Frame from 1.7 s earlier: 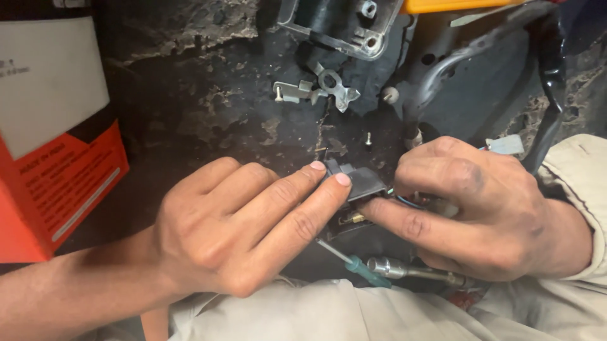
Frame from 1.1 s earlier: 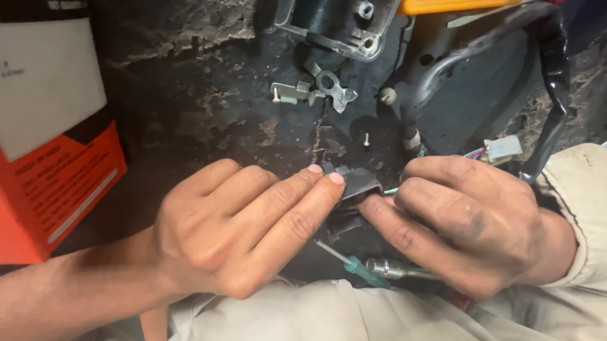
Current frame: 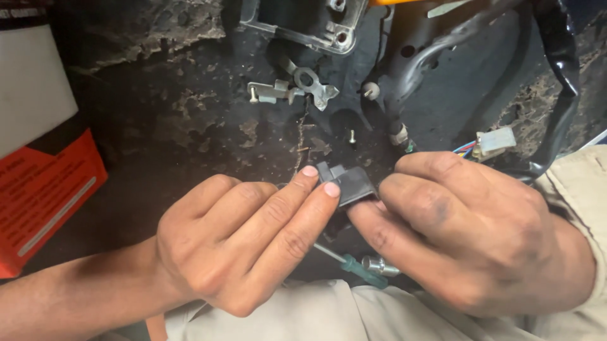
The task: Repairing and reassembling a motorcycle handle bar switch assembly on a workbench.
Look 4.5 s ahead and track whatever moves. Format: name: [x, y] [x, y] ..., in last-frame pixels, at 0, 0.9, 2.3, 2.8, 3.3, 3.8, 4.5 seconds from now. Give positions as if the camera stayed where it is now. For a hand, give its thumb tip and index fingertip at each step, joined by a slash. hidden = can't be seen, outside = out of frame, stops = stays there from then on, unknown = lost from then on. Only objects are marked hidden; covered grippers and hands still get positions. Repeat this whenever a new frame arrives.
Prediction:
black handlebar switch housing with wiring: [345, 191] [349, 198] [362, 192] [361, 192] [361, 190] [357, 195] [353, 196]
left hand: [302, 199]/[323, 175] [305, 190]/[319, 160] [333, 202]/[357, 204] [342, 206]/[361, 205] [338, 202]/[359, 203] [338, 215]/[361, 207] [331, 214]/[358, 208]
right hand: [392, 232]/[367, 200] [410, 247]/[376, 190] [395, 229]/[382, 207] [380, 227]/[378, 209] [388, 225]/[388, 204] [388, 224]/[391, 207] [387, 243]/[370, 215]

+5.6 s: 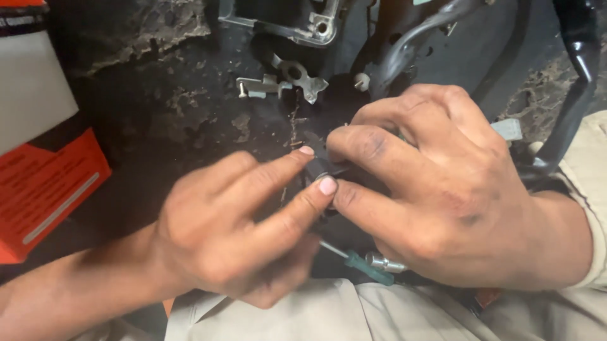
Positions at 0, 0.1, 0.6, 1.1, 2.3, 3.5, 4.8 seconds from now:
black handlebar switch housing with wiring: [324, 172] [323, 172] [330, 179] [328, 176] [361, 193] [358, 182] [369, 202]
red-handled flat screwdriver: hidden hidden hidden outside outside [488, 256] [398, 249]
chrome T-handle socket wrench: [387, 263] [387, 263] [387, 263] [387, 263] [402, 248] [438, 242] [438, 242]
left hand: [312, 212]/[327, 178] [307, 217]/[328, 178] [318, 213]/[335, 144] [310, 214]/[301, 155] [352, 215]/[362, 158] [339, 215]/[371, 143] [335, 214]/[380, 170]
right hand: [361, 214]/[348, 177] [361, 215]/[350, 180] [377, 208]/[349, 193] outside [417, 270]/[423, 249] [510, 273]/[501, 250] [373, 244]/[375, 227]

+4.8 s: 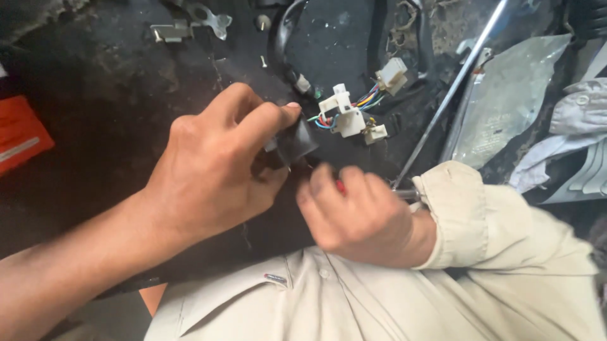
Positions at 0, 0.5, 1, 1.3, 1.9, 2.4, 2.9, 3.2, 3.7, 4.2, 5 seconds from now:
black handlebar switch housing with wiring: [294, 144] [288, 142] [291, 153] [297, 161] [295, 141] [289, 130] [287, 122] [280, 112] [273, 109] [273, 112] [266, 116]
red-handled flat screwdriver: [336, 185] [309, 165] hidden hidden hidden hidden [323, 126] [304, 129] [289, 136] [331, 146] [296, 161]
left hand: [272, 164]/[291, 110] [269, 166]/[289, 107] [269, 169]/[293, 112] [273, 177]/[318, 139] [279, 180]/[292, 107] [275, 116]/[248, 117] [310, 134]/[245, 112] [320, 144]/[250, 89] [314, 128]/[270, 34] [316, 136]/[259, 37] [284, 144]/[245, 85]
right hand: [320, 191]/[315, 174] [324, 197]/[309, 181] [322, 198]/[317, 187] [341, 188]/[326, 182] [342, 182]/[311, 164] [365, 169]/[306, 146] [398, 161]/[341, 124] [315, 147]/[306, 103] [305, 131]/[300, 111] [320, 131]/[315, 108] [313, 119]/[285, 99]

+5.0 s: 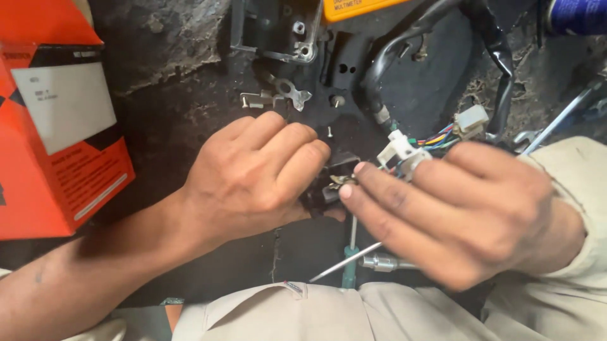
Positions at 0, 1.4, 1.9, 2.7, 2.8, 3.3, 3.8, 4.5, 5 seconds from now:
black handlebar switch housing with wiring: [330, 184] [338, 186] [344, 178] [346, 189] [345, 189] [347, 191] [345, 190] [347, 196] [349, 189]
red-handled flat screwdriver: [365, 252] [350, 240] [349, 244] [405, 209] [402, 209] [385, 206] [382, 213] [378, 201] [373, 201]
left hand: [338, 207]/[315, 150] [339, 201]/[334, 149] [336, 181]/[340, 161] [314, 196]/[311, 194] [313, 198]/[307, 196] [316, 202]/[320, 193] [312, 194]/[314, 190] [316, 201]/[314, 200] [325, 204]/[338, 193]
right hand: [377, 199]/[355, 177] [355, 219]/[347, 194] [381, 231]/[366, 207] [463, 263]/[415, 216] [454, 258]/[407, 208] [443, 249]/[406, 203] [447, 270]/[400, 216] [444, 257]/[401, 200] [440, 253]/[398, 202]

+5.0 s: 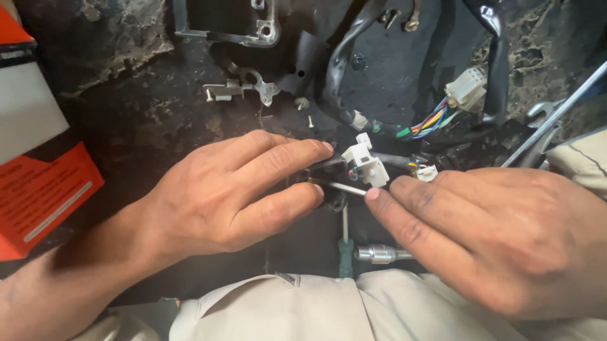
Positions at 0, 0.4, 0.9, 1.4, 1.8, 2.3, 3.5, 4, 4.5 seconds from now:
black handlebar switch housing with wiring: [326, 178] [331, 178] [338, 180] [336, 189] [334, 187] [336, 185] [333, 190] [330, 191] [327, 186]
red-handled flat screwdriver: [357, 190] [346, 195] [344, 193] [345, 185] [345, 192] [335, 200] [365, 191] [363, 207] [388, 209]
left hand: [303, 195]/[310, 182] [307, 194]/[311, 184] [305, 192]/[316, 179] [315, 197]/[316, 184] [301, 196]/[314, 189] [308, 201]/[314, 192] [302, 210]/[311, 196] [300, 209]/[300, 201] [292, 209]/[290, 196]
right hand: [432, 248]/[382, 191] [405, 231]/[369, 189] [409, 231]/[368, 190] [406, 212]/[363, 181] [416, 221]/[370, 183] [411, 237]/[360, 194] [435, 225]/[392, 185] [433, 264]/[382, 203] [419, 255]/[367, 203]

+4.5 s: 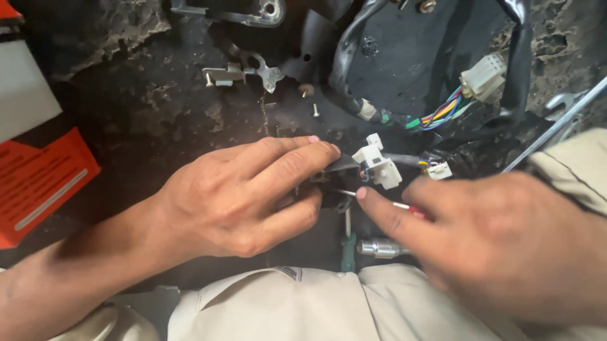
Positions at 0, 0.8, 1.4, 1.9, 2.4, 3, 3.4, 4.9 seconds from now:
black handlebar switch housing with wiring: [334, 180] [333, 171] [331, 181] [339, 189] [335, 183] [337, 195] [334, 194] [332, 195]
red-handled flat screwdriver: [395, 204] [373, 209] [377, 212] [354, 202] [345, 193] [374, 210] [353, 200] [359, 197]
left hand: [297, 203]/[295, 189] [291, 180]/[293, 170] [296, 202]/[300, 189] [294, 211]/[304, 197] [298, 208]/[302, 193] [309, 212]/[318, 193] [304, 224]/[318, 190] [308, 207]/[311, 187]
right hand: [425, 252]/[374, 198] [403, 248]/[355, 196] [424, 245]/[370, 204] [421, 250]/[372, 201] [418, 250]/[363, 192] [463, 267]/[402, 205] [430, 244]/[374, 194] [429, 229]/[382, 190]

